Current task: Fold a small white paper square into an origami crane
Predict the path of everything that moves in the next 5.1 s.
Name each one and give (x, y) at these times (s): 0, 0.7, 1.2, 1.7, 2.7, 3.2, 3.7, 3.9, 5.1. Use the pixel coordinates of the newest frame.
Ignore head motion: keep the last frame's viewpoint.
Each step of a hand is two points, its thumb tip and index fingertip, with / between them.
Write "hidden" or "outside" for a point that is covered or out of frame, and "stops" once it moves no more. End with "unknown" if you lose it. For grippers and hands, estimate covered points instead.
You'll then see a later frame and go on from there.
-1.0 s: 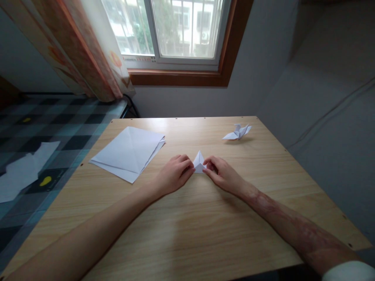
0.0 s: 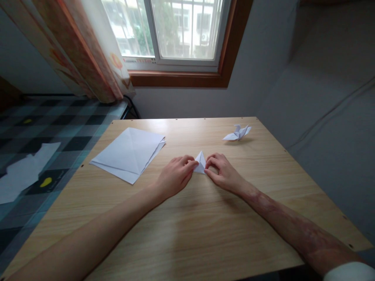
left hand: (192, 169)/(198, 166) (195, 179)/(201, 173) (194, 186)/(203, 171) (188, 182)/(201, 169) (189, 181)/(200, 168) (193, 178)/(200, 167) (190, 174)/(196, 170) (190, 172)/(194, 172) (194, 177)/(190, 173)
right hand: (206, 170)/(206, 170) (207, 170)/(204, 171) (207, 177)/(198, 173) (210, 177)/(202, 178) (209, 175)/(203, 175) (209, 173)/(198, 164) (206, 174)/(197, 164) (205, 175)/(197, 162) (204, 175)/(200, 166)

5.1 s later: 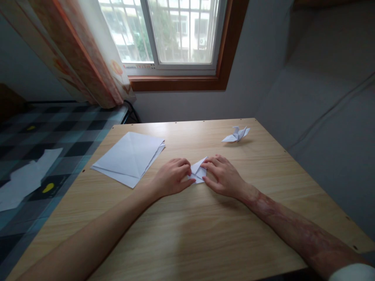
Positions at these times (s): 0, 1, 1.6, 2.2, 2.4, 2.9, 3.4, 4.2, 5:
left hand: (194, 180)/(190, 176) (189, 175)/(201, 168) (190, 176)/(200, 169) (193, 177)/(198, 166) (193, 177)/(197, 166) (191, 173)/(197, 165) (191, 173)/(198, 165) (193, 177)/(195, 176) (192, 175)/(191, 166)
right hand: (204, 178)/(200, 169) (203, 182)/(198, 165) (207, 175)/(213, 182) (204, 176)/(208, 162) (204, 177)/(208, 162) (205, 175)/(208, 163) (208, 171)/(209, 162) (212, 169)/(211, 165) (205, 179)/(195, 165)

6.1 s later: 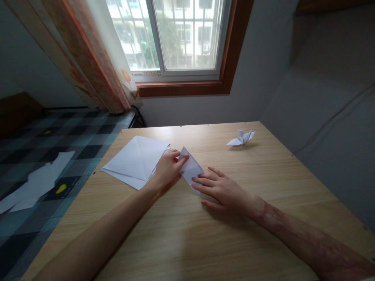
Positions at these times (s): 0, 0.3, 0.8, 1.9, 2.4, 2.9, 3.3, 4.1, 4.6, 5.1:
white paper being folded into a crane: (192, 169) (190, 169) (189, 170) (188, 172) (188, 173) (187, 172) (190, 172) (195, 175) (198, 176) (199, 175)
left hand: (188, 156)/(183, 164) (187, 156)/(187, 159) (187, 156)/(186, 157) (185, 156)/(185, 159) (184, 155)/(184, 156) (181, 154)/(180, 154) (182, 160)/(181, 157) (178, 169)/(179, 171) (184, 175)/(181, 175) (184, 178)/(178, 176)
right hand: (203, 202)/(191, 189) (205, 200)/(192, 189) (204, 206)/(193, 193) (204, 207)/(191, 197) (204, 207)/(187, 198) (204, 209)/(189, 199) (208, 197)/(200, 195) (210, 181)/(206, 178) (213, 177)/(209, 179) (213, 177)/(210, 177)

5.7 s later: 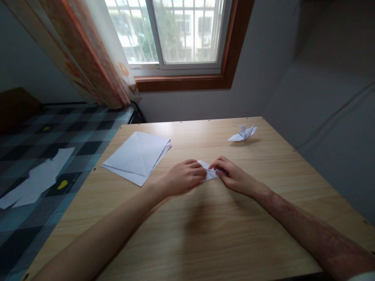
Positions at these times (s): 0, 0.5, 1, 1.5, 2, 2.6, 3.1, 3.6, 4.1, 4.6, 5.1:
white paper being folded into a crane: (206, 170) (205, 164) (205, 161) (207, 162) (204, 162) (208, 169) (208, 174) (207, 177) (207, 174) stops
left hand: (202, 181)/(204, 183) (200, 178)/(205, 180) (198, 176)/(203, 175) (201, 173)/(201, 174) (198, 167)/(198, 163) (202, 172)/(207, 160) (203, 178)/(209, 160) (203, 181)/(210, 161) (202, 179)/(204, 167) (202, 176)/(207, 174) (198, 184)/(210, 175)
right hand: (218, 172)/(209, 172) (222, 174)/(213, 172) (219, 169)/(212, 167) (216, 167)/(213, 159) (213, 168)/(209, 160) (215, 165)/(213, 157) (215, 169)/(208, 156) (212, 175)/(207, 157) (215, 172)/(206, 159) (215, 171)/(213, 169) (221, 170)/(215, 166)

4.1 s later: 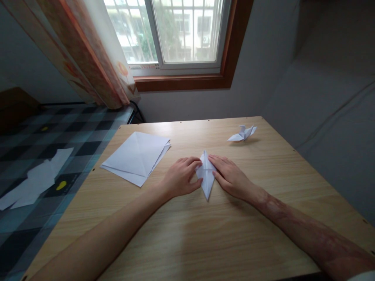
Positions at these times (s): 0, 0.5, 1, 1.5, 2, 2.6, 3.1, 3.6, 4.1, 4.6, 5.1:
left hand: (202, 179)/(204, 167) (202, 176)/(207, 174) (198, 185)/(209, 175) (207, 178)/(206, 176) (204, 175)/(201, 177) (204, 179)/(212, 176) (199, 175)/(207, 173) (194, 176)/(209, 167) stops
right hand: (214, 172)/(206, 159) (215, 171)/(212, 169) (220, 170)/(215, 166) (221, 171)/(220, 173) (220, 170)/(220, 172) (226, 170)/(221, 171) (220, 168)/(219, 168) (218, 167)/(218, 167) (219, 165)/(220, 167) (222, 165)/(223, 166) (221, 166)/(217, 165)

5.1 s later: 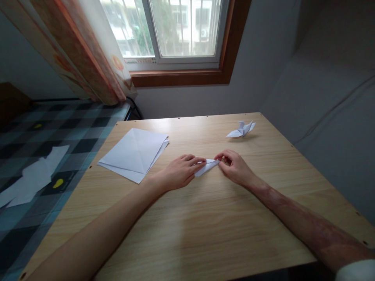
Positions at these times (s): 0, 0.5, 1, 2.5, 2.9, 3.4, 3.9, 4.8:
left hand: (193, 174)/(208, 165) (192, 174)/(207, 165) (192, 174)/(207, 163) (191, 174)/(207, 166) (191, 174)/(208, 164) (196, 175)/(209, 163) (198, 179)/(211, 171) (198, 168)/(201, 162)
right hand: (220, 162)/(215, 162) (220, 160)/(217, 163) (216, 163)/(214, 164) (223, 169)/(207, 163) (223, 170)/(208, 165) (216, 164)/(215, 167) (217, 166)/(216, 169) (210, 170)/(204, 164)

